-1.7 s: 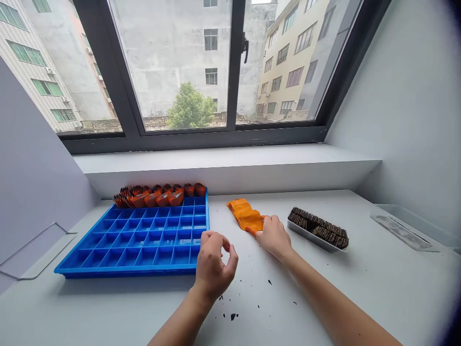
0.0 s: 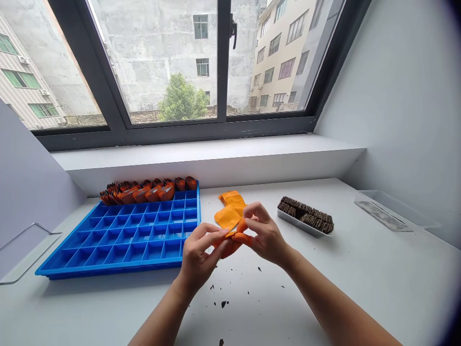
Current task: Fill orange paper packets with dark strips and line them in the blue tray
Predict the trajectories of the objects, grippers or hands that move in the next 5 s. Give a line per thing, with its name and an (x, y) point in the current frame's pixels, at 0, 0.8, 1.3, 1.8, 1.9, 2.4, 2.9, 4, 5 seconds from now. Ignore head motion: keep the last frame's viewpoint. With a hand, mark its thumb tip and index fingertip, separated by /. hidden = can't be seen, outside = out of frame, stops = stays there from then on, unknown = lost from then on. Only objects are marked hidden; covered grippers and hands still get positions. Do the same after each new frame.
dark strip: hidden hidden hidden (298, 197) (282, 194) (247, 225) (245, 222) (245, 225) (245, 229)
left hand: (227, 240)/(232, 233) (223, 238)/(229, 237) (225, 243)/(232, 243) (225, 241)/(231, 243) (224, 241)/(232, 243) (223, 242)/(226, 238) (221, 240)/(220, 231) (242, 257)/(219, 224) (242, 258)/(221, 228)
right hand: (235, 235)/(238, 233) (287, 207)/(299, 216) (293, 213)/(298, 217) (299, 192)/(301, 194) (289, 192)/(289, 194) (256, 217)/(257, 224) (255, 217)/(256, 223) (254, 219)/(257, 226) (254, 222)/(259, 228)

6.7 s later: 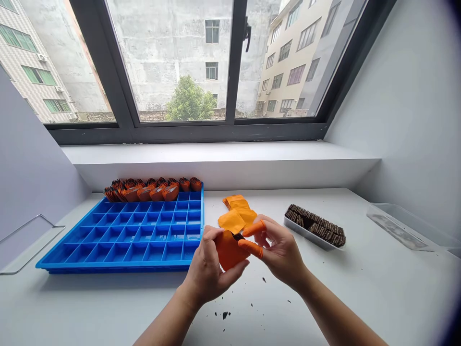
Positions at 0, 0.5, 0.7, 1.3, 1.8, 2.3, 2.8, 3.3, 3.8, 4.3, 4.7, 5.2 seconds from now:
orange paper packet: (230, 250) (228, 248) (226, 247) (226, 248) (221, 214) (169, 192) stops
orange paper packet: hidden hidden hidden hidden hidden hidden hidden hidden (240, 219) (239, 219) (234, 225) (236, 238)
left hand: (242, 260)/(227, 233) (238, 257)/(226, 234) (235, 254)/(224, 232) (234, 244)/(226, 249) (222, 241)/(215, 230) (228, 252)/(227, 240) (230, 254)/(229, 242) (229, 253)/(228, 246) (229, 249)/(228, 248) (229, 247)/(228, 248) (229, 245)/(227, 242) (232, 245)/(228, 234)
right hand: (241, 241)/(247, 240) (238, 250)/(235, 245) (234, 252)/(231, 243) (229, 258)/(233, 242) (234, 210)/(232, 211) (179, 191)/(176, 192) (178, 192)/(175, 193) (185, 192)/(192, 191) (242, 216)/(249, 217) (238, 225)/(245, 221) (244, 226)/(245, 227) (246, 242)/(240, 230)

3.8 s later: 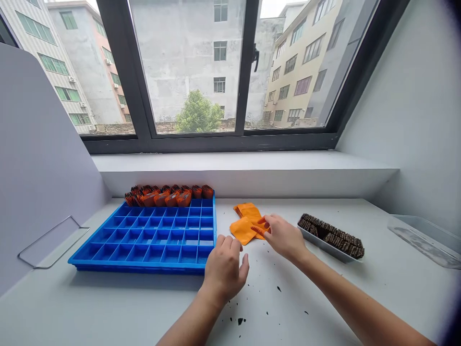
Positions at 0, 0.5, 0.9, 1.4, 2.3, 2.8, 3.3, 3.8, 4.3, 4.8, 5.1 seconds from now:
orange paper packet: (252, 227) (251, 227) (247, 232) (250, 244) (261, 266) (262, 271) (261, 263) (253, 250) stops
left hand: (242, 255)/(242, 254) (242, 254)/(242, 254) (243, 251)/(241, 247) (246, 251)/(242, 239) (255, 269)/(265, 259) (267, 274)/(263, 266) (258, 260)/(258, 268) (247, 250)/(250, 254) stops
right hand: (254, 224)/(261, 225) (250, 232)/(257, 229) (256, 233)/(258, 235) (261, 248)/(254, 236) (255, 272)/(268, 263) (256, 274)/(274, 266) (272, 232)/(273, 229) (309, 225)/(323, 238) (313, 230)/(328, 242) (319, 227)/(328, 238) (322, 217)/(336, 239)

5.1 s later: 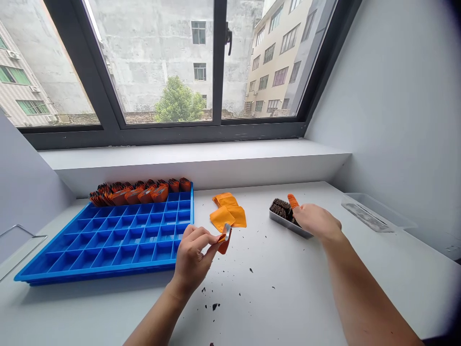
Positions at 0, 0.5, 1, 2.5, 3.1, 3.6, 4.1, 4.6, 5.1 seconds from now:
orange paper packet: (224, 240) (225, 241) (225, 241) (234, 249) (232, 245) (230, 237) (228, 238) (226, 239) (225, 237)
left hand: (221, 239)/(220, 246) (221, 241)/(221, 248) (222, 240)/(224, 241) (227, 247)/(227, 237) (226, 246)/(227, 236) (219, 241)/(224, 239) stops
right hand: (289, 201)/(300, 219) (280, 216)/(292, 223) (297, 209)/(301, 214) (255, 228)/(254, 229) (246, 236)/(243, 233) (242, 238)/(240, 236) (240, 237)/(241, 237) (236, 240)/(238, 238) (234, 238)/(232, 236)

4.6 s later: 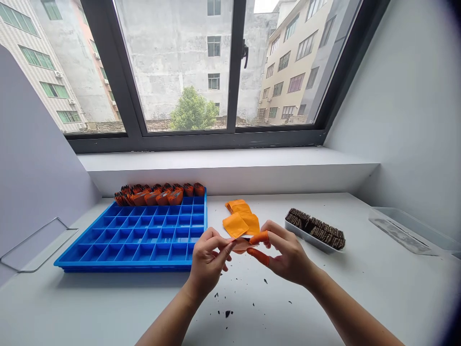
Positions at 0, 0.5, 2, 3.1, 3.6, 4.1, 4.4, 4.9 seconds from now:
orange paper packet: (241, 245) (240, 243) (202, 194) (187, 195) stops
orange paper packet: hidden hidden hidden hidden (237, 223) (240, 221) (238, 229) (242, 252)
left hand: (235, 244)/(237, 248) (234, 244)/(237, 246) (225, 241)/(227, 242) (228, 248)/(228, 248) (228, 246)/(228, 248) (225, 243)/(226, 247) (227, 243)/(225, 229) (241, 264)/(242, 249)
right hand: (251, 247)/(254, 245) (249, 244)/(248, 242) (204, 191)/(206, 194) (196, 194)/(196, 191) (235, 226)/(240, 219) (245, 223)/(249, 222) (241, 231)/(244, 233) (243, 251)/(246, 252)

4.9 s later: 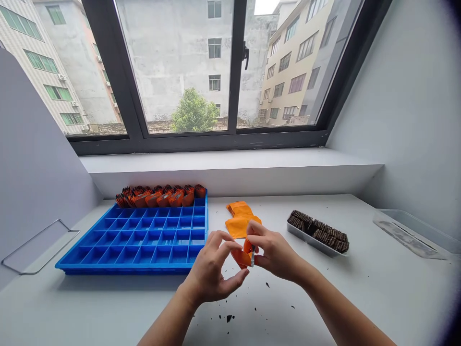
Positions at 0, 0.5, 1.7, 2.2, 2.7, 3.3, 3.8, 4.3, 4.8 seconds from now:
orange paper packet: (243, 256) (247, 254) (239, 254) (239, 253) (235, 252) (234, 251) (235, 252) (237, 254) (238, 255)
dark strip: hidden hidden hidden hidden hidden (291, 209) (253, 243) (253, 247) (254, 250)
left hand: (242, 268)/(244, 252) (237, 255)/(252, 249) (229, 247)/(241, 239) (229, 247)/(241, 241) (228, 246)/(239, 243) (227, 245)/(237, 243) (228, 246)/(237, 242) (230, 249)/(238, 242) (231, 250)/(237, 241)
right hand: (244, 254)/(247, 256) (237, 256)/(249, 254) (308, 224)/(317, 222) (312, 227)/(317, 225) unknown

